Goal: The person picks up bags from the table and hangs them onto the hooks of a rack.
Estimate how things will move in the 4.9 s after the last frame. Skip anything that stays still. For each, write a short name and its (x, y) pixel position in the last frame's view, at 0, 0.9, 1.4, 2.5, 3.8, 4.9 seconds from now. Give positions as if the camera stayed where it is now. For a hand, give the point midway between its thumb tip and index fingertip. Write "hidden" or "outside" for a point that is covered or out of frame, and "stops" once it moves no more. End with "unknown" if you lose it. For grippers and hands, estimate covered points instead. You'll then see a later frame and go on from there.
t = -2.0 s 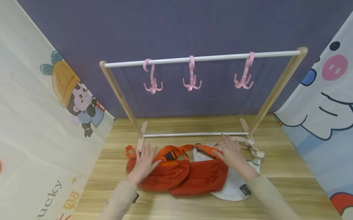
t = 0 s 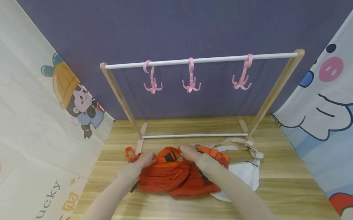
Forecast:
orange waist bag: (160, 177) (160, 177) (159, 177) (157, 178) (164, 153) (164, 136)
left hand: (158, 160) (153, 155) (147, 145) (133, 135) (132, 116) (136, 89)
right hand: (181, 154) (184, 149) (177, 146) (162, 142) (164, 108) (164, 77)

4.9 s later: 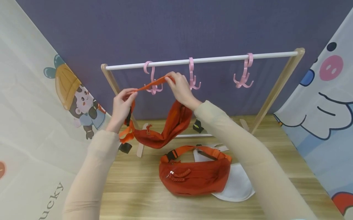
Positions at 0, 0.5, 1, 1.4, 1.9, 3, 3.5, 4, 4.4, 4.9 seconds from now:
left hand: (137, 90) (138, 90) (138, 91) (137, 92) (139, 93) (140, 95) (143, 94) (145, 95) (146, 96) (147, 99)
right hand: (165, 77) (164, 73) (164, 75) (164, 78) (165, 80) (164, 89) (166, 90) (168, 91) (169, 91) (171, 93)

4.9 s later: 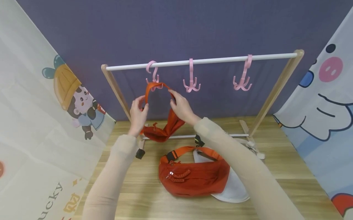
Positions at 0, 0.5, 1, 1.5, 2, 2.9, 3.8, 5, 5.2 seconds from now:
orange waist bag: (167, 131) (173, 129) (173, 122) stops
left hand: (147, 99) (156, 107) (167, 119) (176, 129) (184, 139) (185, 149) (180, 153) stops
right hand: (171, 94) (176, 105) (185, 117) (193, 126) (200, 134) (205, 147) (206, 152) (203, 156) (203, 155)

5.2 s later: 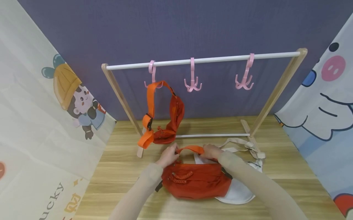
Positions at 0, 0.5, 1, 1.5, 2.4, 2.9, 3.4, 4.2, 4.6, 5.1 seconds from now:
orange waist bag with braided zipper pulls: (196, 180) (196, 180) (197, 181) (197, 181) (197, 181) (197, 181) (195, 174) (198, 159) (198, 154) (198, 147)
left hand: (180, 153) (180, 152) (181, 150) (180, 152) (179, 154) (181, 149) (180, 146) (180, 131) (180, 120) (180, 109)
right hand: (204, 154) (204, 153) (207, 153) (208, 153) (207, 149) (206, 144) (208, 141) (211, 124) (211, 113) (211, 100)

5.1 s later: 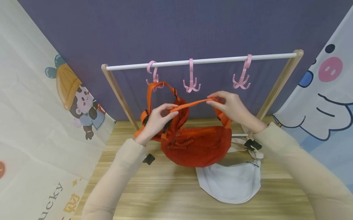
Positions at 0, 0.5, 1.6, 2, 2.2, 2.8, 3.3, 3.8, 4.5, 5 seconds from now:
orange waist bag with braided zipper pulls: (196, 146) (196, 137) (193, 128) (193, 129) (193, 129) (193, 130) (192, 131) (192, 132) (193, 131) (195, 130)
left hand: (179, 109) (178, 99) (176, 87) (175, 88) (175, 89) (177, 91) (178, 92) (179, 95) (181, 97) (182, 100)
right hand: (210, 100) (208, 87) (204, 76) (202, 79) (202, 79) (203, 82) (203, 84) (202, 85) (202, 88) (204, 88)

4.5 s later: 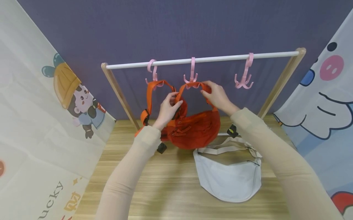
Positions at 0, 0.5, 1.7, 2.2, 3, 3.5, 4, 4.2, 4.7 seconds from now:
orange waist bag with braided zipper pulls: (194, 130) (196, 129) (198, 125) stops
left hand: (182, 96) (183, 98) (184, 112) (191, 125) (202, 142) (207, 151) (210, 152) stops
right hand: (203, 87) (205, 86) (219, 97) (226, 111) (234, 130) (235, 139) (235, 141) (236, 140) (237, 144)

